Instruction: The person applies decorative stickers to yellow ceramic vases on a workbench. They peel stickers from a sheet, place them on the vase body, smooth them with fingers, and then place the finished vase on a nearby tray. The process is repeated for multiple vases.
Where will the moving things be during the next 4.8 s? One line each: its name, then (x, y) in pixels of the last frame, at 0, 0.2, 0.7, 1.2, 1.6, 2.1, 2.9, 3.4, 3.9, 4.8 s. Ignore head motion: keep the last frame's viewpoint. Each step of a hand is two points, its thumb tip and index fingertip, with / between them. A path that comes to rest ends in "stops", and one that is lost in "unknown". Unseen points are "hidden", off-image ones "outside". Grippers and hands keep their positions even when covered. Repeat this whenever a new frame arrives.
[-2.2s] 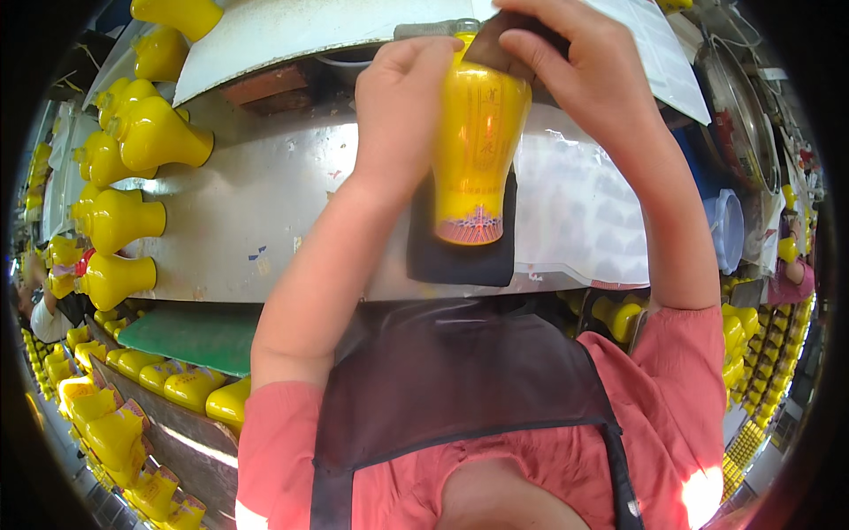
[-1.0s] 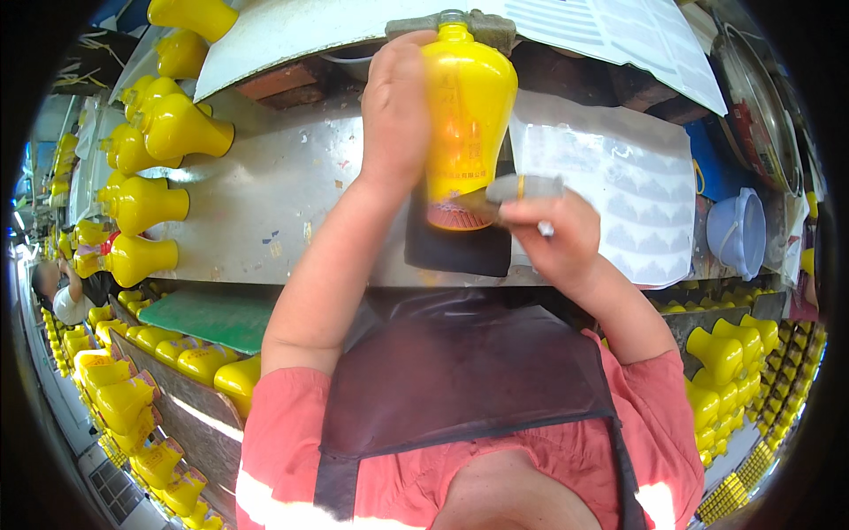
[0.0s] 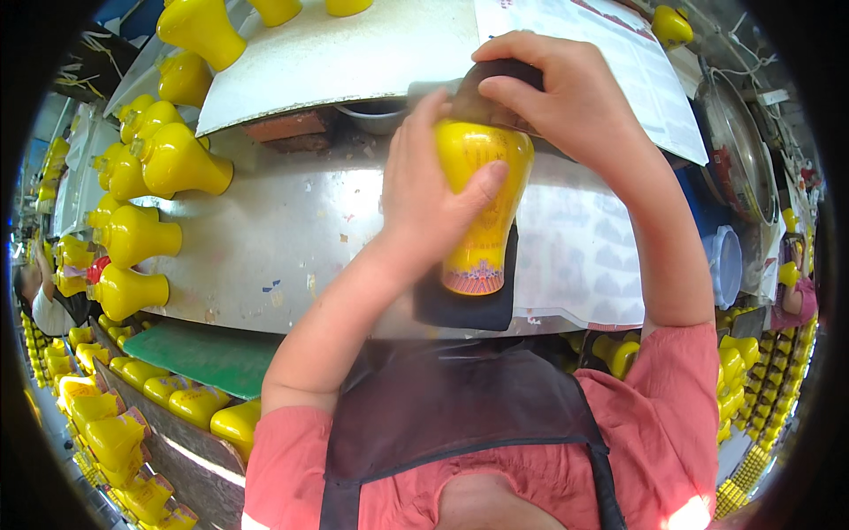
yellow ceramic vase: (480, 192) (482, 192) (482, 191) (480, 188) (478, 187) (474, 185) (468, 181) (463, 176) (466, 178) (464, 193)
dark brown scraper: (491, 93) (496, 110) (500, 100) (537, 132) (510, 218) (532, 132) (532, 191) (500, 239) (522, 251) (537, 69)
left hand: (496, 170)/(439, 97) (495, 165)/(444, 91) (481, 124)/(460, 102) (464, 108)/(467, 108) (461, 118)/(454, 104) (439, 132)/(436, 106) (485, 265)/(455, 193) (469, 257)/(429, 188) (443, 201)/(382, 135) (461, 224)/(409, 149)
right hand: (496, 78)/(487, 55) (499, 92)/(489, 69) (503, 89)/(503, 74) (545, 124)/(550, 96) (498, 227)/(506, 211) (534, 137)/(556, 106) (519, 206)/(535, 198) (506, 240)/(510, 230) (498, 190)/(511, 143) (519, 27)/(509, 11)

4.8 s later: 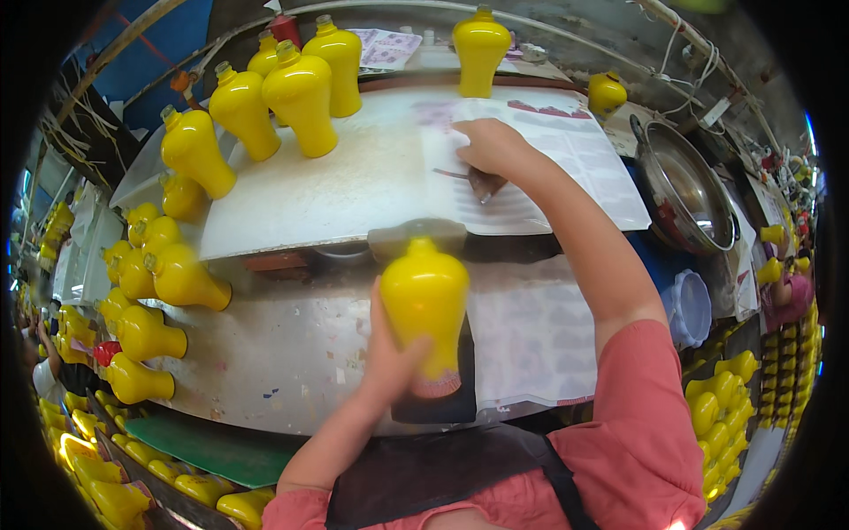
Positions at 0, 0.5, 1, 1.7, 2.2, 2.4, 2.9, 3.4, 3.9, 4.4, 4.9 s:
dark brown scraper: (484, 183) (529, 180) (482, 165) (493, 168) (559, 184) (522, 172) (512, 162) (514, 155) (516, 158) (517, 151) (574, 271)
purple floral decal: (436, 114) (436, 114) (447, 117) (455, 121) (485, 128) (482, 127) (474, 127) (477, 124) (476, 124) (473, 114) (484, 237)
left hand: (425, 338)/(378, 278) (429, 341)/(380, 279) (426, 340)/(380, 280) (420, 339)/(380, 281) (420, 339)/(383, 277) (417, 337)/(381, 281) (421, 340)/(384, 281) (425, 339)/(386, 283) (425, 339)/(386, 282) (401, 314)/(355, 267) (467, 232)/(455, 213)
right hand: (464, 148)/(455, 131) (517, 145)/(511, 140) (478, 134)/(471, 135) (486, 136)/(475, 133) (550, 149)/(548, 150) (507, 144)/(518, 145) (506, 136)/(513, 131) (511, 129)/(512, 126) (513, 136)/(517, 121) (494, 111)/(495, 109) (516, 210)/(513, 195)

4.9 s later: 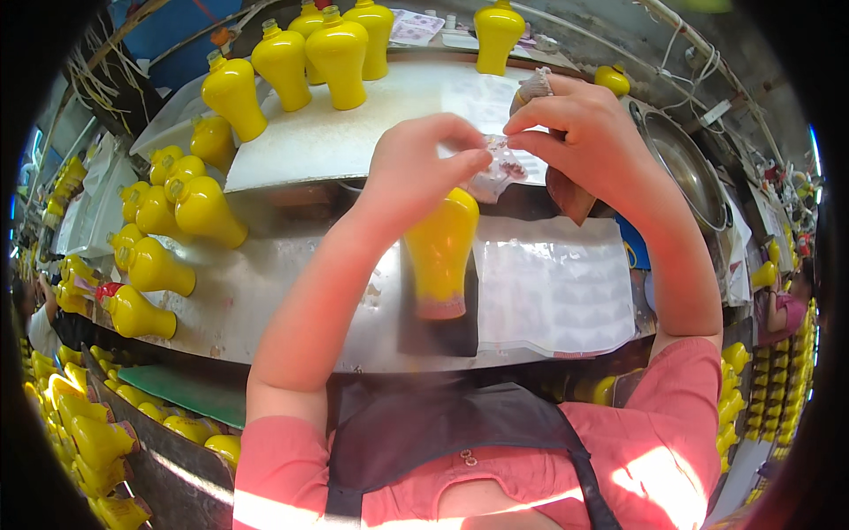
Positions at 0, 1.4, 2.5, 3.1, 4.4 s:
dark brown scraper: (570, 192) hidden hidden (510, 276) (504, 301)
purple floral decal: (495, 166) (673, 170) hidden (447, 255) (448, 243)
left hand: (481, 161)/(472, 148) (428, 265)/(395, 213) (439, 252)/(405, 201) (427, 248)/(400, 200) (436, 265)/(409, 199)
right hand: (523, 139)/(520, 128) (688, 162)/(687, 167) unknown

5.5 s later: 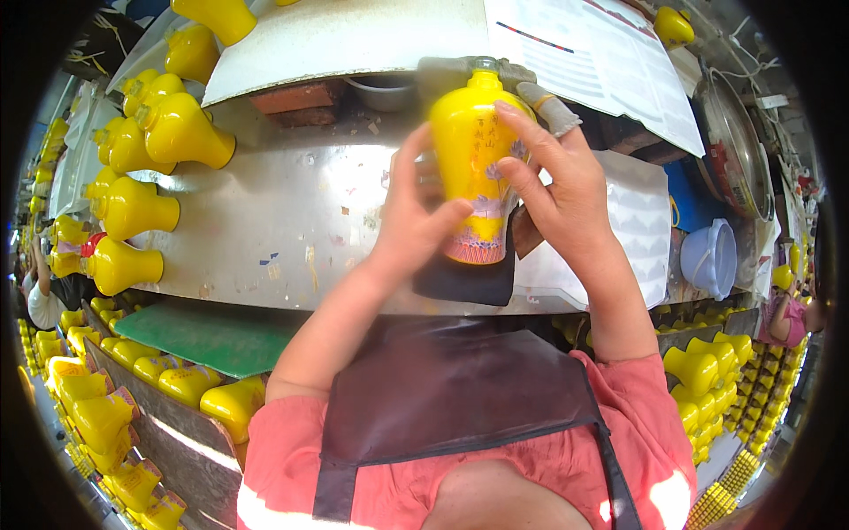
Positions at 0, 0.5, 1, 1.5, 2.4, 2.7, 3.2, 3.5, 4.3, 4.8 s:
dark brown scraper: (525, 232) (528, 225) (553, 235) (533, 260) (520, 263) (521, 261) (522, 260) (528, 259) (531, 226) (529, 228)
left hand: (471, 201)/(424, 127) (462, 204)/(424, 129) (445, 184)/(417, 116) (473, 177)/(494, 123) (480, 193)/(490, 123) (480, 189)/(490, 117) (478, 188)/(489, 116) (483, 194)/(490, 118) stops
right hand: (509, 162)/(502, 107) (497, 161)/(478, 108) (523, 162)/(530, 103) (496, 195)/(524, 121) (494, 196)/(527, 126) (493, 197)/(526, 124) (497, 197)/(527, 125) (505, 192)/(527, 126) (503, 149)/(510, 94) (502, 150)/(509, 96)

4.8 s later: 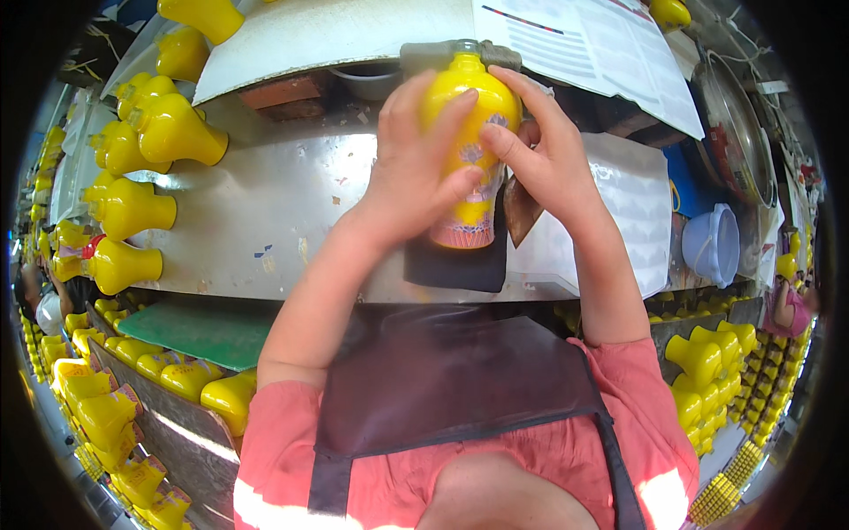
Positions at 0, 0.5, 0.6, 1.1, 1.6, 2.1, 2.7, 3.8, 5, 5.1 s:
dark brown scraper: (520, 212) (519, 212) (525, 211) (516, 209) (520, 208) (520, 208) (497, 123) (538, 225) (514, 213) (530, 189)
left hand: (475, 173)/(473, 99) (473, 174)/(472, 100) (473, 175)/(467, 96) (479, 179)/(462, 92) (484, 181)/(452, 87) unknown
right hand: (488, 134)/(495, 79) (489, 132)/(496, 80) (488, 133)/(494, 81) (481, 132)/(498, 80) (487, 136)/(503, 79) (487, 136)/(504, 79) (500, 104)/(492, 73) (519, 171)/(529, 123) (484, 149)/(511, 98) (494, 124)/(510, 84)

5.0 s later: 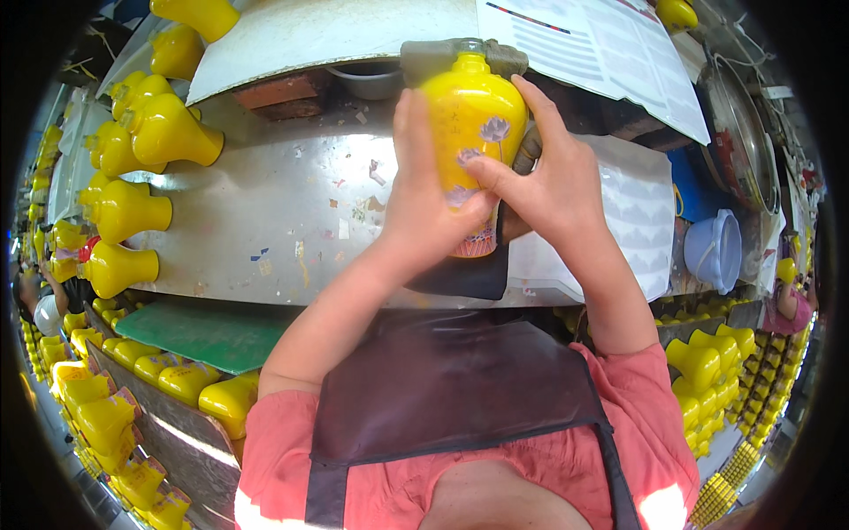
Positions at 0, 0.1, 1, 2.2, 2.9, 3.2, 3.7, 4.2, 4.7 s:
dark brown scraper: (516, 219) (534, 195) (509, 48) (487, 176) (506, 242) (517, 236) (517, 236) (518, 237) (508, 235)
purple floral decal: (472, 155) (474, 156) (497, 146) (471, 154) (452, 148) (451, 147) (451, 149) (442, 153) (446, 154)
left hand: (487, 196)/(413, 92) (489, 194)/(408, 93) (497, 151)/(431, 78) (430, 86)/(429, 65) (465, 161)/(392, 103) (484, 181)/(395, 105) (466, 162)/(393, 107) (460, 162)/(386, 110) (460, 162)/(386, 109)
right hand: (487, 153)/(515, 99) (498, 127)/(514, 85) (505, 52)/(498, 19) (515, 206)/(508, 198) (478, 182)/(502, 126) (496, 170)/(501, 126) (489, 174)/(497, 119) (493, 175)/(500, 127) (500, 171)/(520, 120)

